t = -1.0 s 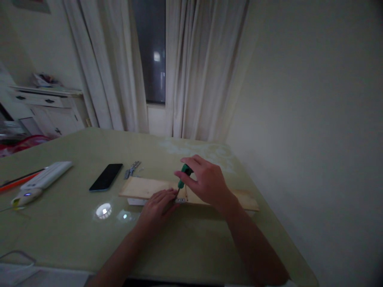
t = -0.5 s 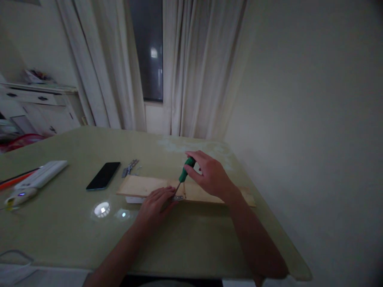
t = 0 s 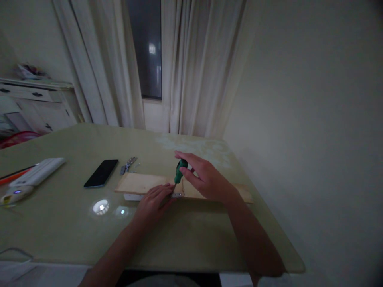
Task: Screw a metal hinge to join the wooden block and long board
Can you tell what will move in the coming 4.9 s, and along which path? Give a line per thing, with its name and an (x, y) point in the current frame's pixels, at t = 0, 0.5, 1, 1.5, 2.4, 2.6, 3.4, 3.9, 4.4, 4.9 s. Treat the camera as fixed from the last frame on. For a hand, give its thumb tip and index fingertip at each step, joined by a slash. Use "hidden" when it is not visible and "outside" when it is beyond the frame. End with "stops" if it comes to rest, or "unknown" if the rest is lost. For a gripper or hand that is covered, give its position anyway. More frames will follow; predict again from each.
green-handled screwdriver: (179, 175) (181, 184) (174, 175) (173, 176) (198, 153) (191, 158) (200, 152) (200, 161) (203, 157) (202, 157)
left hand: (173, 198)/(174, 192) (173, 198)/(175, 191) (173, 198)/(175, 192) (173, 198)/(175, 192) (174, 199)/(174, 195) (174, 199)/(174, 194) (166, 182)/(167, 178) (144, 165)/(142, 160) (142, 169)/(140, 169) (165, 160)/(164, 161)
right hand: (179, 169)/(172, 158) (177, 172)/(167, 163) (170, 175)/(165, 159) (171, 174)/(165, 162) (194, 154)/(196, 144) (184, 160)/(185, 154) (196, 155)/(199, 146) (196, 160)/(200, 148) (199, 155)/(204, 144) (200, 153)/(203, 143)

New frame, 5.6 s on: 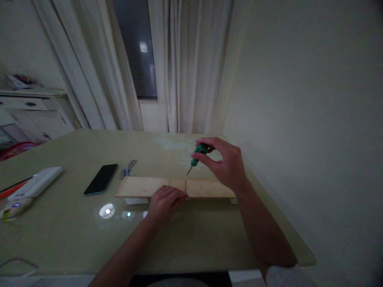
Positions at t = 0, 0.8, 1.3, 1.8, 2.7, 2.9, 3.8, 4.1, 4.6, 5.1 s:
green-handled screwdriver: (196, 158) (188, 170) (187, 171) (185, 172) (183, 173) (183, 173) (185, 172) (187, 173) stops
left hand: (185, 195)/(186, 197) (181, 194)/(178, 193) (182, 194)/(179, 192) (185, 199)/(183, 191) (188, 200)/(184, 195) stops
right hand: (193, 156)/(196, 144) (183, 164)/(185, 154) (181, 167)/(180, 153) (179, 170)/(176, 155) (190, 167)/(175, 157) (185, 168)/(176, 156) (186, 168)/(177, 153) (181, 168)/(181, 160) (186, 163)/(185, 159) (178, 171)/(178, 157)

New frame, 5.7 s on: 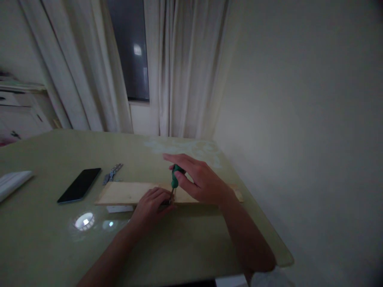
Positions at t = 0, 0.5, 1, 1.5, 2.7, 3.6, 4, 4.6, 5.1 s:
green-handled screwdriver: (175, 179) (177, 179) (174, 180) (177, 174) (172, 177) (169, 179) (175, 176) (170, 176) (168, 175)
right hand: (172, 173)/(161, 158) (173, 168)/(167, 157) (164, 171)/(162, 166) (170, 162)/(169, 157) (169, 173)/(163, 158) (173, 176)/(161, 163) (169, 170)/(173, 163) (171, 170)/(164, 156) (160, 174)/(164, 162)

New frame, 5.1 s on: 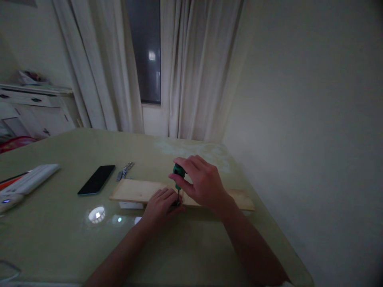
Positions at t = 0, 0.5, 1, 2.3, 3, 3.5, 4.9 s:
green-handled screwdriver: (178, 178) (188, 178) (183, 181) (188, 179) (184, 181) (186, 177) (182, 178)
right hand: (172, 176)/(175, 164) (192, 169)/(180, 156) (185, 172)/(172, 168) (188, 173)/(176, 156) (188, 175)/(170, 171) (184, 180)/(176, 163) (178, 180)/(176, 164)

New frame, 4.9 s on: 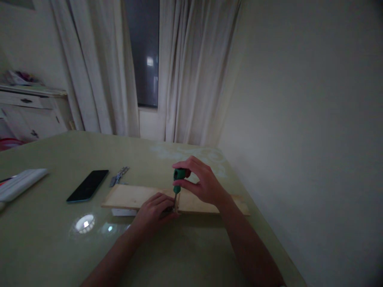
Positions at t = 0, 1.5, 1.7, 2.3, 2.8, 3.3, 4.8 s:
right hand: (174, 185)/(172, 169) (185, 174)/(176, 164) (185, 175)/(175, 164) (177, 180)/(176, 166) (180, 179)/(174, 172) (183, 179)/(175, 168) (180, 180)/(170, 164)

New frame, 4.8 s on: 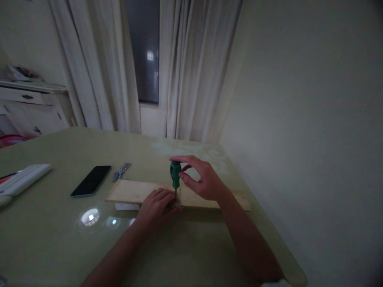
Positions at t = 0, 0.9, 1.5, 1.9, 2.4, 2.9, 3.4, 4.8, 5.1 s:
green-handled screwdriver: (175, 178) (182, 184) (179, 191) (178, 190) (179, 189) (180, 187) (177, 199) (180, 191) (187, 187)
right hand: (182, 175)/(172, 160) (187, 181)/(187, 173) (181, 185)/(178, 183) (176, 180)/(177, 181) unknown

